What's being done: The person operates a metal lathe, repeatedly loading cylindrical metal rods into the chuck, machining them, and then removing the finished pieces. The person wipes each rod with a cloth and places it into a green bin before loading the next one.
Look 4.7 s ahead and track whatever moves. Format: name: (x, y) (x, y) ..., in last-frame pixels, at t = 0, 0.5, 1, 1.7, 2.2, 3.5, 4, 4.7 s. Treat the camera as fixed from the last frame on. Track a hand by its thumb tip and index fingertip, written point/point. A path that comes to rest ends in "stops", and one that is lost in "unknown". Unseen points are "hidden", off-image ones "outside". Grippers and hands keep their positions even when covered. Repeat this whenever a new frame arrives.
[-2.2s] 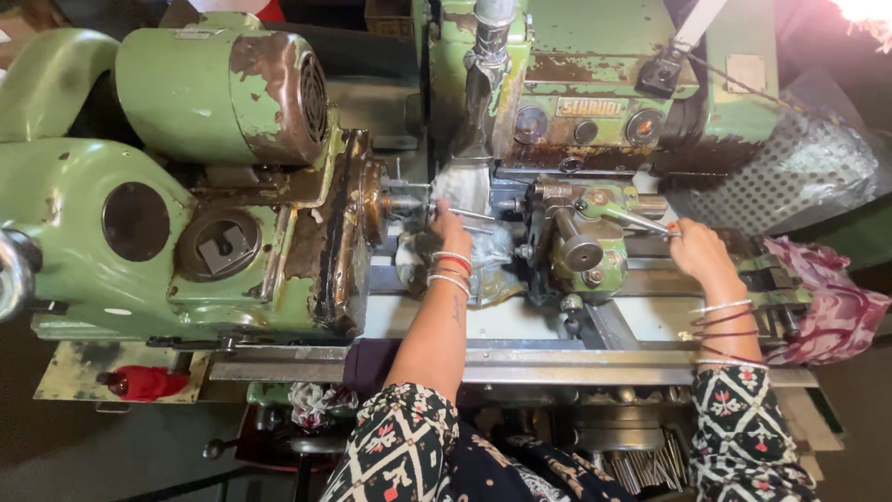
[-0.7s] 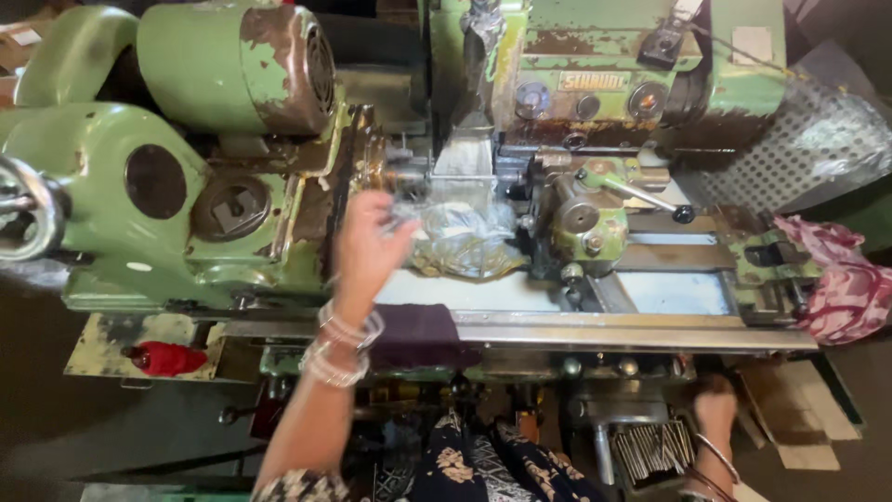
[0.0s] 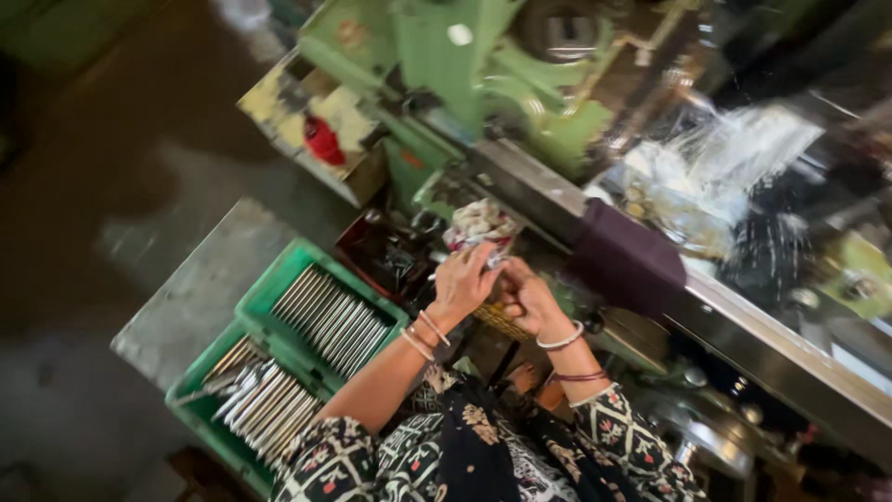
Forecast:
steel rod: (460, 268) (414, 281) (399, 279) (354, 302) (310, 325) hidden hidden hidden
steel rod: hidden hidden hidden hidden hidden hidden (488, 297) (469, 286)
small metal driving collar: (495, 259) (460, 272) (443, 273) (505, 244) (560, 274) (553, 295) (512, 265) (498, 293)
small metal key wrench: hidden (472, 282) (455, 281) (516, 253) (568, 289) (556, 311) (514, 285) hidden
left hand: (504, 265)/(493, 246) (459, 279)/(450, 256) (439, 284)/(433, 258) (366, 297)/(367, 291) (319, 315)/(321, 315) unknown
right hand: (508, 263)/(503, 265) (472, 271)/(472, 279) (458, 272)/(456, 281) (520, 255)/(520, 255) (573, 283)/(568, 288) (565, 307)/(556, 313) (522, 279)/(515, 285) (514, 297)/(514, 329)

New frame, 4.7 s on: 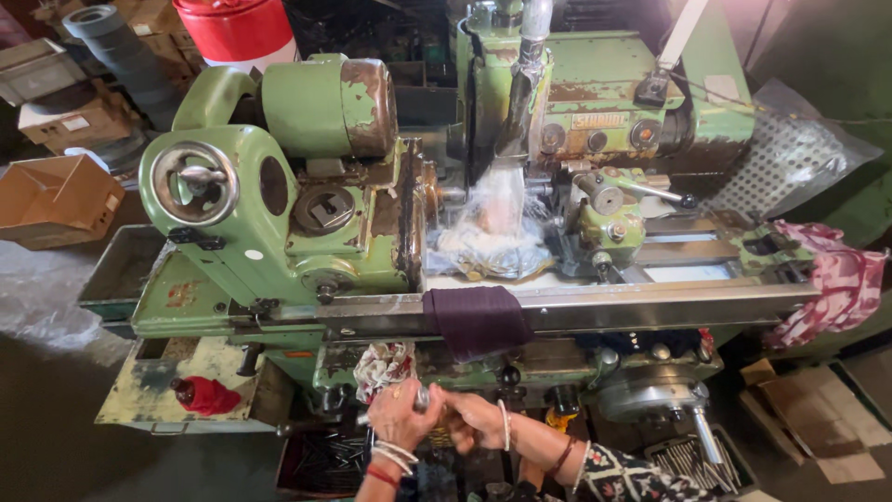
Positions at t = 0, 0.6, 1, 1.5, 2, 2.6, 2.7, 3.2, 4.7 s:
steel rod: (390, 411) (388, 398) (454, 297) (487, 274) (504, 271) (527, 208) (530, 206) (514, 196) (505, 187)
small metal driving collar: (421, 399) (416, 389) (451, 312) (523, 276) (527, 271) (504, 181) (502, 186) (491, 180) (482, 187)
small metal key wrench: hidden hidden (648, 285) (696, 241) (658, 243) hidden hidden hidden hidden
control lever with black ball knob: (509, 376) (512, 367) (521, 357) (521, 357) hidden hidden hidden hidden hidden
left hand: (437, 392)/(420, 387) (435, 371)/(413, 387) (465, 289)/(449, 306) (533, 271)/(513, 276) (545, 270)/(521, 267) (516, 165)/(519, 172) (508, 172)/(515, 179) (496, 167)/(499, 172) (477, 172)/(485, 172)
right hand: (439, 393)/(457, 419) (514, 380)/(514, 388) (642, 290)/(637, 294) (683, 239)/(678, 243) (650, 245)/(647, 247) (695, 171)/(692, 167) (684, 182)/(680, 178) (684, 191)/(678, 187) (674, 201)/(677, 202)

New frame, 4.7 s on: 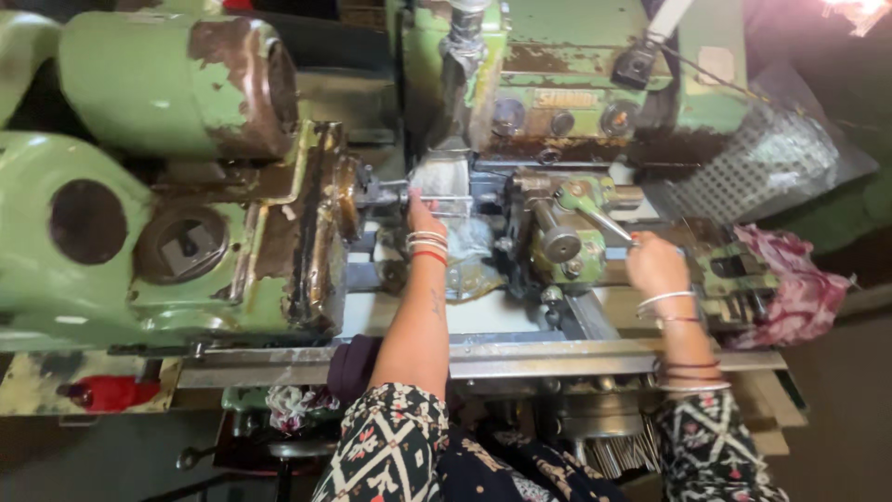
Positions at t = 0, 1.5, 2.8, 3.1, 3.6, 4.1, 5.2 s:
steel rod: hidden (224, 494) outside outside hidden hidden hidden
small metal driving collar: hidden (235, 483) (288, 434) (316, 432) (322, 422) (237, 481) outside
small metal key wrench: hidden hidden (336, 411) (364, 413) (364, 404) (279, 463) hidden
left hand: (405, 178)/(418, 175) (256, 472)/(232, 469) outside outside outside outside outside
right hand: (639, 238)/(642, 236) (336, 453)/(340, 463) (336, 407)/(337, 410) (365, 409)/(366, 413) (369, 398)/(367, 407) (285, 457)/(280, 465) outside

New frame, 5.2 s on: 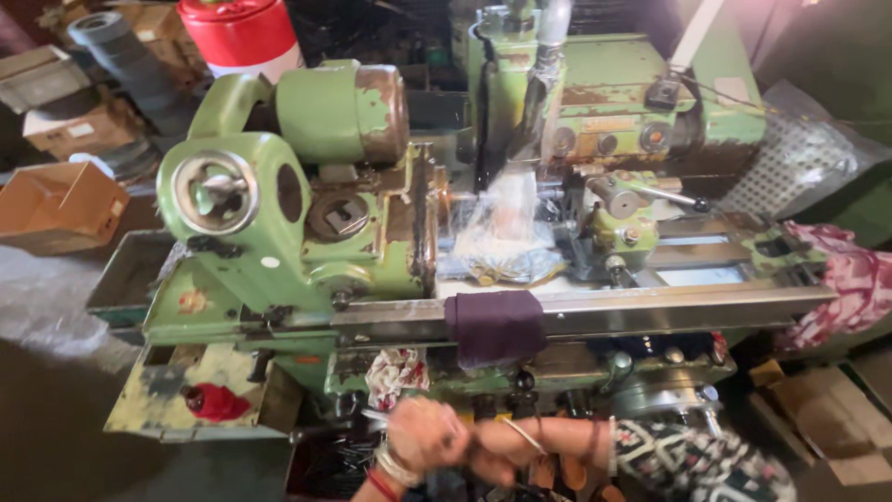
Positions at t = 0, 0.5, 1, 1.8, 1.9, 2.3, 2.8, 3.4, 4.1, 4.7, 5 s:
steel rod: hidden hidden hidden hidden hidden (540, 171) (525, 187) stops
steel rod: (397, 424) (394, 406) (374, 383) (469, 295) (481, 285) (509, 161) (541, 202) (538, 199) (532, 198) stops
small metal driving collar: (452, 436) (396, 404) (368, 400) (465, 312) (476, 301) (496, 238) (512, 188) (508, 184) stops
small metal key wrench: hidden hidden (658, 309) (739, 277) (745, 273) (766, 166) hidden hidden hidden hidden hidden
left hand: (461, 422)/(448, 425) (416, 388)/(405, 403) (388, 375)/(380, 393) (481, 290)/(464, 311) (494, 279)/(476, 300) (523, 154)/(519, 179) (514, 168)/(516, 179) (513, 174)/(514, 182) (509, 171)/(506, 180) (508, 172)/(509, 178) (509, 169)/(514, 179)
right hand: (447, 430)/(465, 454) (531, 392)/(532, 404) (649, 307)/(642, 315) (730, 274)/(721, 277) (733, 270)/(727, 274) (748, 160)/(749, 162) (696, 192)/(693, 190) (696, 192)/(694, 189) (698, 194)/(691, 189) (698, 195)/(691, 188) (692, 192)/(681, 196)

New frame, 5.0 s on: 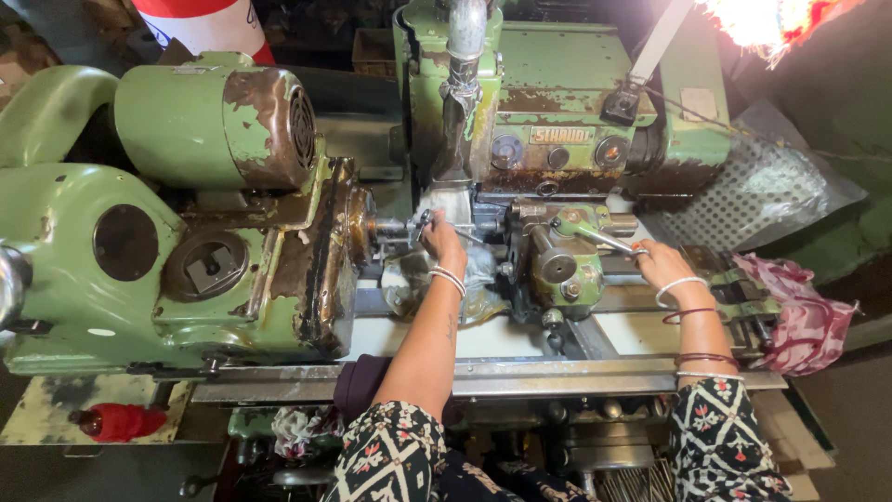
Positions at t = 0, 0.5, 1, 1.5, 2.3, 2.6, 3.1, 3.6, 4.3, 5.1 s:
steel rod: (450, 226) hidden hidden hidden (209, 477) outside outside outside hidden hidden
small metal driving collar: hidden hidden hidden hidden (218, 471) (276, 484) outside (278, 473) (338, 454) (291, 479)
small metal key wrench: hidden hidden hidden hidden hidden hidden hidden (297, 475) (359, 463) (310, 487)
left hand: (433, 204)/(441, 213) (417, 211)/(420, 214) (413, 207)/(424, 209) (462, 216)/(460, 219) (232, 461)/(214, 472) (278, 499)/(249, 490) outside outside outside outside/(246, 489)
right hand: (638, 253)/(626, 253) (646, 248)/(642, 244) (633, 269)/(638, 270) (842, 377)/(838, 369) (432, 499)/(430, 496) (312, 466)/(306, 473) outside (301, 475)/(301, 478) (360, 455)/(358, 461) (308, 477)/(304, 488)

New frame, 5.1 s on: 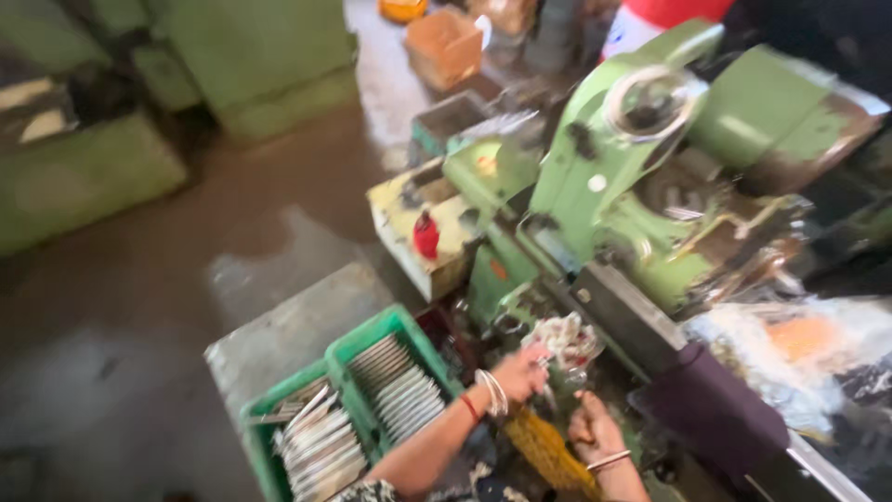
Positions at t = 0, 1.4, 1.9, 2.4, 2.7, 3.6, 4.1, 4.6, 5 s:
steel rod: (527, 365) (565, 386) (481, 366) (516, 359) (548, 352) (842, 362) (882, 369) (877, 366) (872, 362)
small metal driving collar: (576, 376) (590, 417) (484, 363) (516, 358) (537, 355) (810, 362) (883, 322) (860, 322) (847, 318)
small metal key wrench: (581, 395) (604, 433) outside outside outside outside hidden hidden hidden
left hand: (545, 379)/(558, 352) (626, 420)/(596, 404) (508, 363)/(485, 371) (544, 358)/(520, 367) (566, 355)/(541, 362) (878, 374)/(838, 355) outside (886, 316)/(867, 324) (871, 311)/(850, 322)
right hand: (586, 388)/(576, 391) (625, 435)/(617, 444) outside outside outside outside outside outside outside

